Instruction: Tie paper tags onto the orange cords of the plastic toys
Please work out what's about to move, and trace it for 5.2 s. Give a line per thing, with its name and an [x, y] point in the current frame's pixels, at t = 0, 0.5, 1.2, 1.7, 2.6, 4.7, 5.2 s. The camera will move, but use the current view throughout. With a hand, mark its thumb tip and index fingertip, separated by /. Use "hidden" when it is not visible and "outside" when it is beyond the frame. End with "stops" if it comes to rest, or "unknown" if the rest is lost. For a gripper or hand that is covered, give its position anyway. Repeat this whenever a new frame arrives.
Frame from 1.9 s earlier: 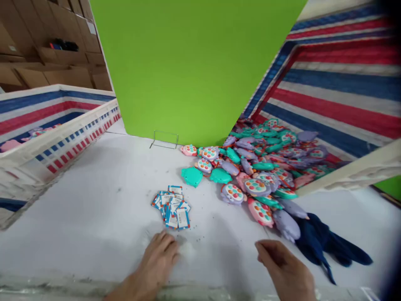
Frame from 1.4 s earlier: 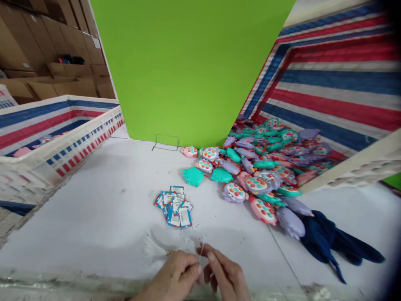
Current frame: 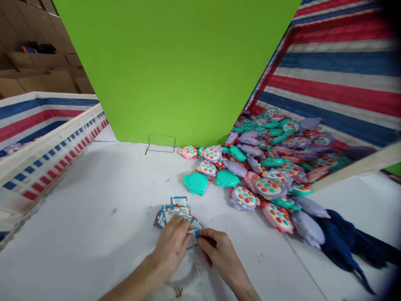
blue and white paper tag: [193, 237] [204, 245] [224, 259] [222, 263] [222, 233] hidden hidden
left hand: [188, 235]/[192, 236] [202, 241]/[199, 246] [223, 262]/[221, 270] [221, 265]/[221, 274] [224, 233]/[224, 240] [191, 168]/[189, 174] [193, 171]/[191, 173]
right hand: [200, 238]/[196, 242] [216, 246]/[212, 255] [235, 268]/[237, 282] [232, 270]/[235, 286] [230, 234]/[231, 250] unknown

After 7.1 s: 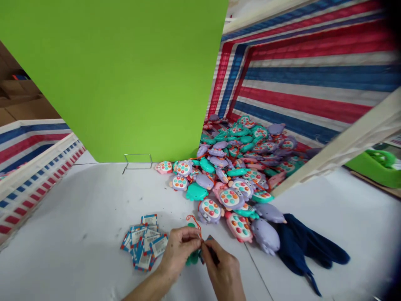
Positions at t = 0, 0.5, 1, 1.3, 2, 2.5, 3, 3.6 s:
teal plastic toy with orange cord: [193, 251] [193, 257] [188, 262] [185, 234] [179, 230] [175, 229] stops
blue and white paper tag: [206, 250] [203, 255] [201, 260] hidden hidden hidden hidden hidden
left hand: [204, 242]/[204, 237] [201, 233]/[199, 240] [205, 244]/[204, 250] [210, 253]/[213, 258] [208, 254]/[213, 261] [208, 253]/[211, 260] [206, 254]/[209, 261] [206, 257]/[208, 264]
right hand: [203, 244]/[201, 252] [220, 262]/[216, 262] [226, 271]/[226, 277] [218, 252]/[214, 251] [213, 254]/[212, 249] [212, 254]/[211, 250] [209, 257]/[206, 253] [208, 257]/[206, 259]

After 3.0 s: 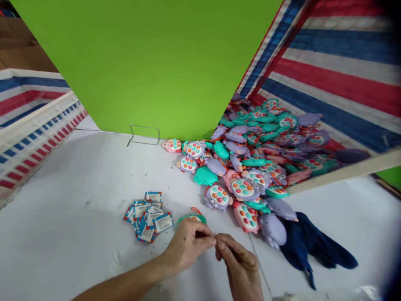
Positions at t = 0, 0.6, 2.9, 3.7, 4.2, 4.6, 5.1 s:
teal plastic toy with orange cord: [192, 222] [194, 221] outside hidden hidden hidden hidden
left hand: [215, 242]/[218, 249] [214, 245]/[216, 252] [123, 256]/[126, 235] [147, 275]/[156, 276] [144, 282]/[151, 284] [173, 258]/[176, 277] [173, 271]/[172, 295]
right hand: [217, 245]/[214, 240] [218, 246]/[214, 246] [179, 268]/[179, 267] [168, 269]/[161, 273] [217, 255]/[217, 258] unknown

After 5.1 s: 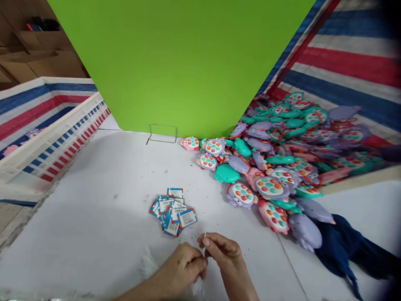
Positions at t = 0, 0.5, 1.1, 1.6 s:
thin clear plastic tie: [204, 243] [203, 233] [202, 222] [197, 230]
left hand: [205, 263]/[206, 286] [178, 225]/[182, 214] [185, 225]/[185, 232] [191, 233]/[195, 243]
right hand: [203, 240]/[199, 246] [195, 220]/[189, 225] [203, 224]/[200, 228] [201, 231]/[202, 244]

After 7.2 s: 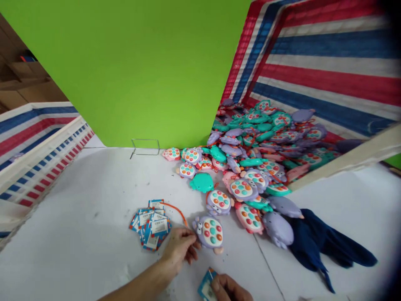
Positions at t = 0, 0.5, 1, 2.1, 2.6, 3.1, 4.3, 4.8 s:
purple plastic toy with orange cord: [209, 232] [210, 232] [202, 226] [204, 231] [201, 230] [203, 230] stops
left hand: [197, 237]/[198, 240] [198, 240]/[198, 242] [197, 231]/[197, 236] [210, 246]/[211, 256] [203, 242]/[205, 252] [210, 250]/[217, 260] [216, 245]/[217, 258] [214, 247]/[214, 261]

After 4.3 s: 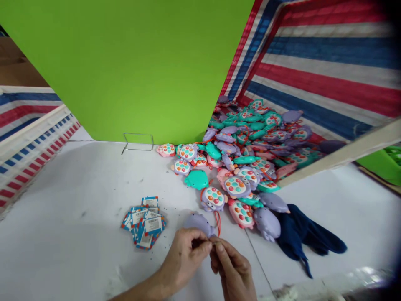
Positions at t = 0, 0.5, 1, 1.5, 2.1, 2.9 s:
thin clear plastic tie: [212, 243] [212, 249] [212, 254] [207, 250] stops
left hand: [212, 243]/[213, 256] [211, 245]/[211, 260] [208, 252]/[207, 267] [203, 249]/[205, 262] [203, 249]/[204, 265] [202, 249]/[203, 261]
right hand: [216, 246]/[209, 241] [214, 250]/[214, 260] [213, 254]/[214, 268] [208, 253]/[208, 266] [208, 254]/[211, 269] [209, 251]/[210, 263]

